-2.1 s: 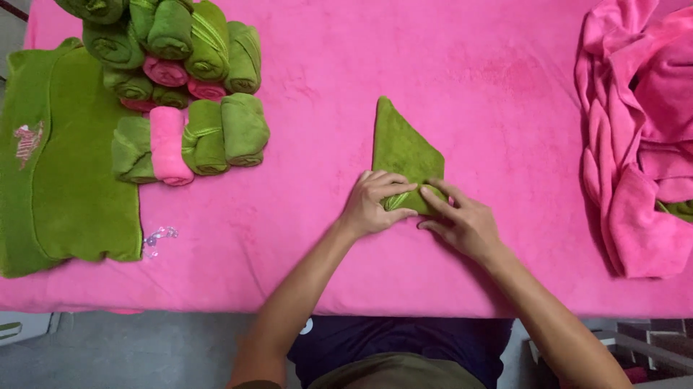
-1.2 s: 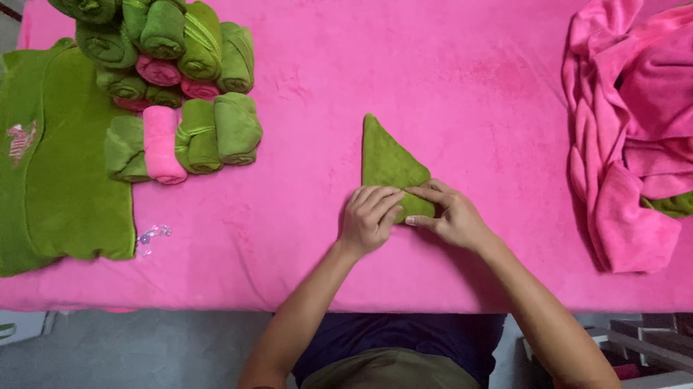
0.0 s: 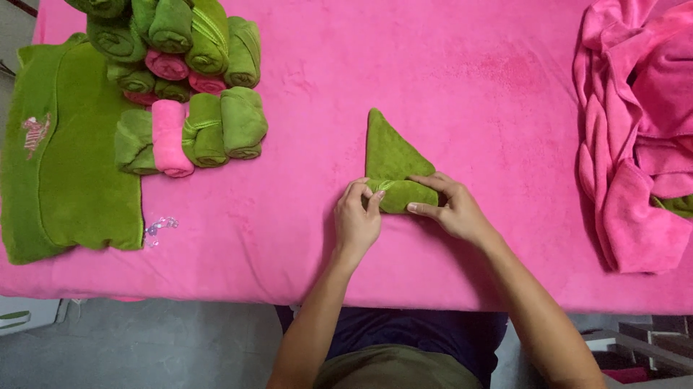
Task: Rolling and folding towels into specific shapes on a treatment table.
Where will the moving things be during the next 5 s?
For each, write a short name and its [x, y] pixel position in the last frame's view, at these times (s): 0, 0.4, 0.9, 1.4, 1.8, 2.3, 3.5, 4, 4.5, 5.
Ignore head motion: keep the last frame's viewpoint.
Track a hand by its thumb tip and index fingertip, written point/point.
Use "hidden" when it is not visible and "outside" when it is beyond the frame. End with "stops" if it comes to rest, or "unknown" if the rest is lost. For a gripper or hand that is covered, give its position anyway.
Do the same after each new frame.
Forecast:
green towel: [398, 178] [396, 171] [398, 166] [388, 165] [396, 176] [393, 174] [401, 168] [387, 168] stops
left hand: [381, 193]/[370, 198] [403, 203]/[408, 190] [413, 196]/[412, 166] [388, 133]/[363, 122] [388, 172]/[389, 164] [383, 183]/[385, 174] [393, 158]/[397, 150] [390, 151]/[398, 147] [400, 155]/[406, 146] [401, 152]/[401, 138]
right hand: [406, 207]/[409, 176] [412, 203]/[414, 178] [426, 192]/[427, 172] [412, 179]/[409, 168] [414, 173]/[412, 166] [398, 183]/[404, 165] [402, 165]/[409, 156] [410, 158]/[411, 153] [413, 165]/[412, 155] [411, 156]/[412, 138]

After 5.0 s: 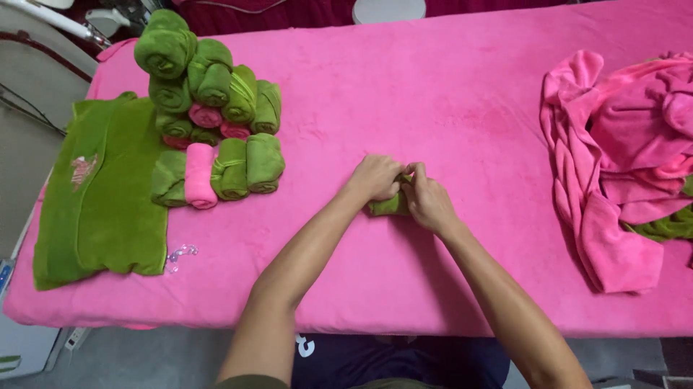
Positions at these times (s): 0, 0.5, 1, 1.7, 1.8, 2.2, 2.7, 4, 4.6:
green towel: [391, 198] [390, 200] [393, 201] [398, 199] [405, 201] [403, 200] [404, 210] [405, 221] [404, 223]
left hand: [398, 187]/[398, 175] [402, 191]/[404, 180] [401, 188]/[412, 174] [398, 227]/[403, 178] [398, 223]/[402, 182] [400, 218]/[404, 187] [403, 226]/[402, 199] [396, 245]/[388, 205] [383, 202]/[388, 200]
right hand: [407, 189]/[407, 173] [408, 190]/[410, 174] [408, 192]/[414, 175] [410, 226]/[407, 178] [421, 233]/[408, 170] [404, 226]/[398, 189] [404, 223]/[413, 189] [424, 222]/[428, 199] [415, 212]/[421, 208]

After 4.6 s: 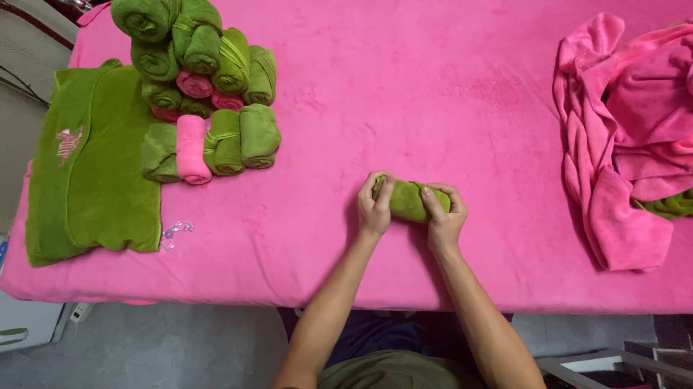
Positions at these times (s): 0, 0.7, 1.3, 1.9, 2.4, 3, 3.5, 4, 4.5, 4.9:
green towel: [410, 200] [397, 190] [400, 193] [397, 185] [392, 183] [393, 185] [392, 186] [371, 184] [402, 193] [392, 203]
left hand: [388, 178]/[394, 176] [420, 203]/[387, 160] [415, 212]/[409, 169] [411, 208]/[397, 147] [410, 206]/[402, 153] [411, 207]/[413, 169] [419, 204]/[411, 168] [340, 159]/[356, 159] [401, 222]/[378, 172] [416, 213]/[395, 185]
right hand: [422, 189]/[428, 185] [415, 198]/[408, 180] [414, 204]/[416, 186] [413, 198]/[404, 197] [405, 194]/[396, 191] [409, 200]/[395, 188] [406, 202]/[391, 177] [391, 232]/[414, 164] [388, 212]/[405, 166] [391, 193]/[393, 176]

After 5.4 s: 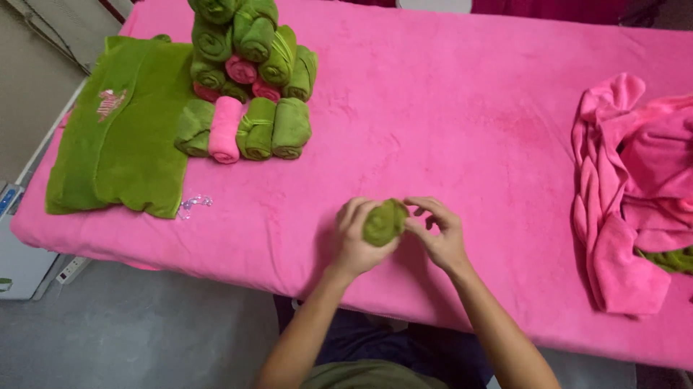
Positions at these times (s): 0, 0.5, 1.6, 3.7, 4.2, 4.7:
green towel: [384, 223] [293, 190] [205, 125] stops
pink towel: [598, 203] [598, 203] [598, 203] [549, 113] [478, 191] [466, 204]
left hand: [391, 238]/[381, 206] [297, 214]/[273, 206] [351, 194]/[345, 198] outside [315, 224]/[338, 199] [361, 229]/[337, 218]
right hand: [405, 219]/[409, 199] [456, 212]/[460, 200] [609, 178]/[626, 185] unknown

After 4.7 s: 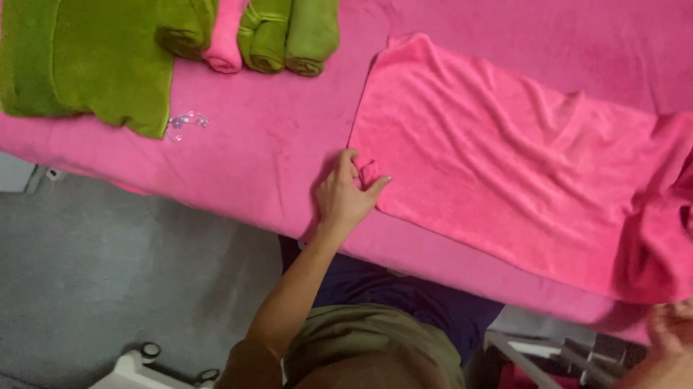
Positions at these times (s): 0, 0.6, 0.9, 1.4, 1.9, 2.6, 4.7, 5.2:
pink towel: [520, 168] [562, 174] [482, 159] [492, 145] [462, 145] [462, 142] [515, 176] [604, 380]
left hand: [385, 180]/[357, 163] [380, 176]/[364, 185] [359, 183]/[356, 180] [359, 189]/[356, 183] [354, 191]/[353, 175] [353, 188]/[342, 165] [286, 207]/[295, 208] [344, 212]/[340, 209]
right hand: outside outside [430, 175]/[437, 171] [437, 159]/[439, 147] [362, 189]/[359, 185] [492, 195]/[488, 180] unknown

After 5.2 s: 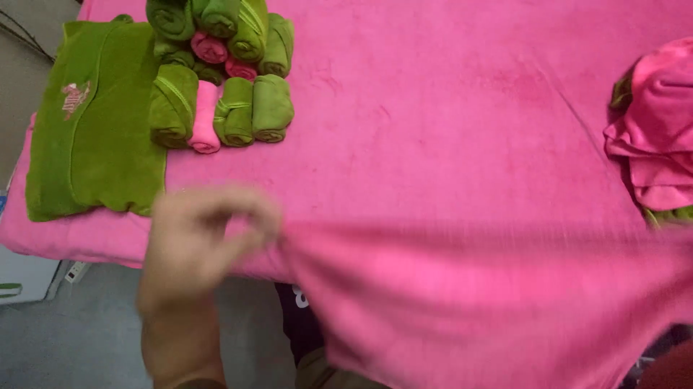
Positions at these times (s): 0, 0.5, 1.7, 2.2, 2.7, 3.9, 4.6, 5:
pink towel: [476, 297] outside [421, 168] stops
left hand: [279, 220]/[277, 219] [323, 5]/[329, 5] [393, 137]/[399, 119] [393, 106]/[369, 83] [393, 107]/[369, 82] [398, 117]/[386, 87] [392, 176]/[381, 147] [383, 103]/[362, 81]

